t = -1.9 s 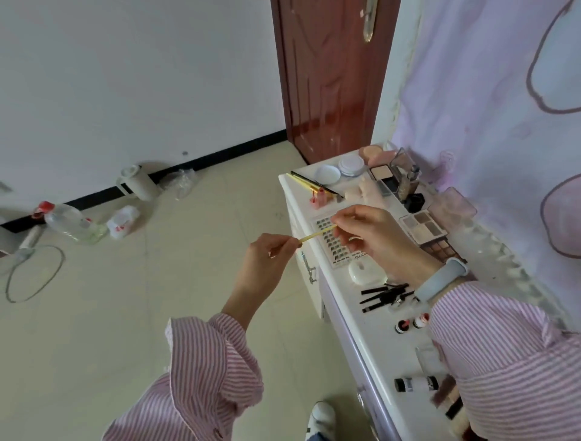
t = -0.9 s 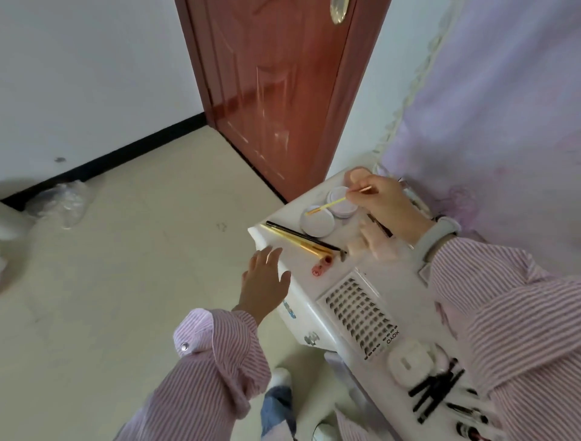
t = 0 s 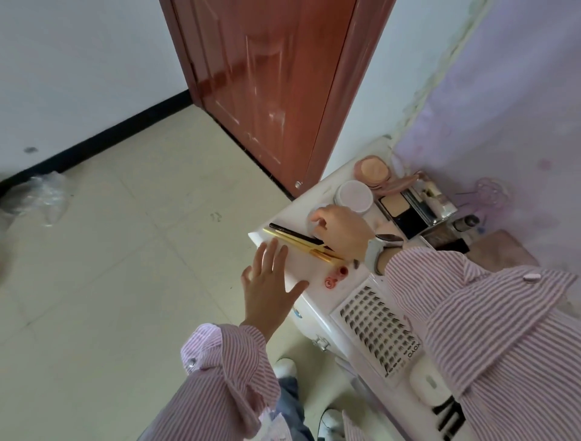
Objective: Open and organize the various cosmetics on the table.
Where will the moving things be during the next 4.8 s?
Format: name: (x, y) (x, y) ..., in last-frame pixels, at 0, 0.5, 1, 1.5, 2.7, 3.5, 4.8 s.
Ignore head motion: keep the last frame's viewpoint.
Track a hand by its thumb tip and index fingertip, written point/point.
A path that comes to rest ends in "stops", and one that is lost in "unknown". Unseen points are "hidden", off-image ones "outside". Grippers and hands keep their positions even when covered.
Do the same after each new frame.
thin yellow makeup brush: (328, 228) (336, 241) stops
left hand: (307, 278)/(282, 244) (346, 283)/(336, 263) outside outside outside outside outside
right hand: (319, 219)/(312, 216) (432, 262)/(418, 255) outside outside outside outside outside

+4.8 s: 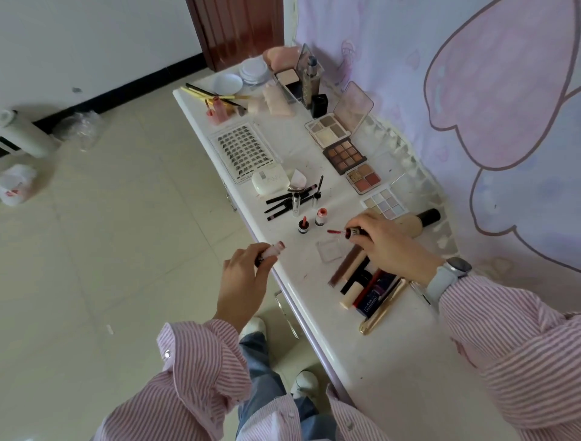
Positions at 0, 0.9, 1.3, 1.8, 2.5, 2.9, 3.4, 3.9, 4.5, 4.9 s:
white lip tint tube: (271, 252) (308, 235) stops
black lip tint cap with applicator: (351, 233) (330, 229) stops
small clear plastic case: (330, 249) (330, 249) (330, 249) (324, 254) (306, 279) (334, 226) (341, 175) (332, 193) stops
silver lip gloss cap with wand: (366, 237) (366, 237) (366, 237) (366, 237) (366, 237) (366, 237) (366, 237) (366, 237) (359, 249) (355, 258)
left hand: (276, 251)/(274, 248) (313, 238)/(304, 232) (316, 237)/(306, 231) (296, 262)/(293, 254) (291, 265)/(304, 261) (308, 218)/(322, 213) (267, 214)/(259, 198) (272, 224)/(262, 202) (304, 277)/(294, 251) (320, 275)/(313, 254)
right hand: (347, 234)/(342, 226) (329, 235)/(331, 223) (329, 233)/(331, 217) (315, 261)/(328, 238) (332, 257)/(323, 263) (363, 213)/(354, 211) (352, 178)/(354, 187) (350, 180)/(351, 178) (366, 241)/(346, 235) (348, 261)/(341, 259)

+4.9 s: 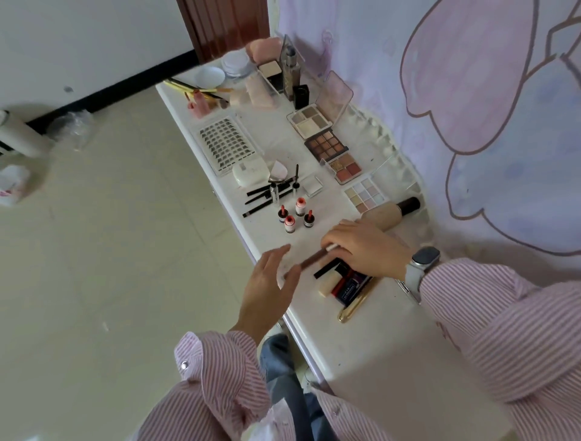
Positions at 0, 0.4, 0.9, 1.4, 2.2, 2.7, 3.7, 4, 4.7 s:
mauve lip gloss tube: (310, 260) (304, 264) (303, 254) (295, 248) (285, 251) (228, 240) (291, 236) stops
silver lip gloss cap with wand: (332, 246) (324, 249) (323, 239) (318, 236) (324, 233) (354, 200) (319, 229) stops
left hand: (296, 264)/(291, 244) (287, 265)/(293, 269) (288, 257)/(290, 258) (280, 255)/(284, 249) (264, 253)/(272, 251) (232, 254)/(235, 252) (297, 240)/(292, 234) (298, 243)/(292, 236) (296, 246)/(287, 233)
right hand: (326, 250)/(320, 248) (328, 228)/(320, 234) (330, 222)/(331, 225) (324, 225)/(313, 229) (310, 228)/(306, 217) (351, 201)/(346, 198) (318, 232)/(317, 225) stops

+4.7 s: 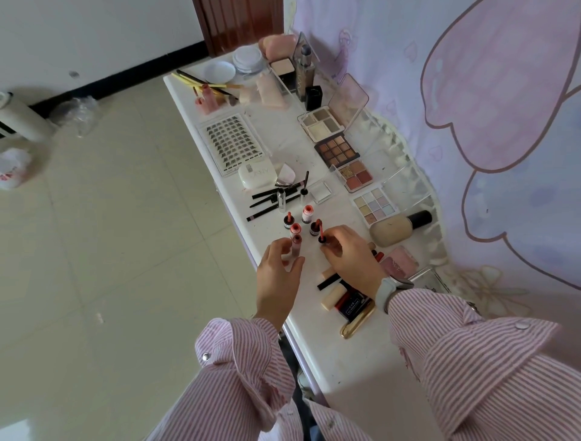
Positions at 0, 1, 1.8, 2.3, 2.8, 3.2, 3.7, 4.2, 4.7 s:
silver lip gloss cap with wand: (322, 238) (295, 249) (296, 256) (311, 266) stops
peach lip gloss tube: (328, 273) hidden hidden (332, 262) (325, 292) (315, 290) (305, 290) (285, 287) (287, 264)
rose lip gloss cap with wand: hidden hidden hidden hidden (341, 282) (332, 275) (323, 279) (358, 245) (337, 244)
left hand: (301, 255)/(292, 240) (288, 282)/(280, 275) (289, 284)/(281, 276) (289, 290)/(284, 272) (320, 284)/(318, 281) (297, 277)/(310, 296) (291, 280)/(295, 289) (280, 284)/(281, 293) (296, 264)/(294, 259)
right hand: (323, 244)/(322, 235) (313, 250)/(312, 243) (326, 254)/(320, 241) (360, 267)/(351, 257) (333, 262)/(346, 283) (336, 249)/(332, 263) (323, 276)/(310, 268) (357, 253)/(356, 245) (331, 248)/(334, 242)

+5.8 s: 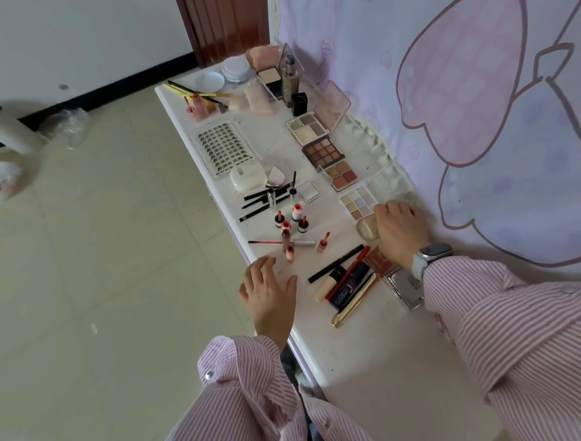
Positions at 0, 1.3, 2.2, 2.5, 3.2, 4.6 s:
beige foundation bottle: (369, 227) (366, 249) (341, 244) (339, 244) (331, 242) (312, 240)
black foundation cap with wand: hidden (395, 239) (365, 222) (366, 221) (361, 219) (359, 197)
left hand: (294, 280)/(274, 263) (380, 261)/(358, 234) (357, 251)/(339, 229) (355, 252)/(334, 228) (347, 248)/(326, 223) (330, 248)/(311, 224)
right hand: (390, 230)/(381, 216) (364, 210)/(371, 245) (365, 196)/(351, 187) (368, 201)/(362, 208) (363, 192)/(367, 212) (370, 190)/(354, 177)

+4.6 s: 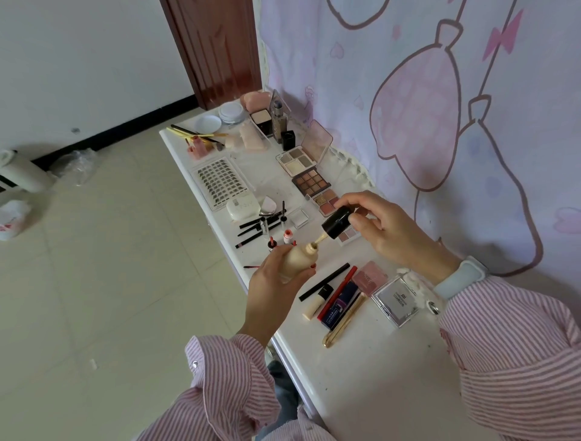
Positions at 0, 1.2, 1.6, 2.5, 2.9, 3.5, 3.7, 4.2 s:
beige foundation bottle: (298, 262) (289, 257) (295, 253) (346, 248) stops
black foundation cap with wand: (338, 222) (352, 208) (376, 190) (374, 230) (373, 232) (372, 232) (370, 231) (371, 237)
left hand: (315, 269)/(297, 247) (308, 262)/(286, 242) (315, 260)/(294, 241) (362, 249)/(344, 236) (362, 245)/(343, 234) (360, 250)/(343, 237) (359, 250)/(342, 237) (352, 253)/(339, 239)
right hand: (345, 216)/(330, 205) (359, 196)/(347, 196) (386, 173)/(374, 176) (373, 235)/(371, 231) (376, 237)/(374, 229) (373, 236)/(373, 229) (371, 235)/(370, 229) (366, 239)/(367, 230)

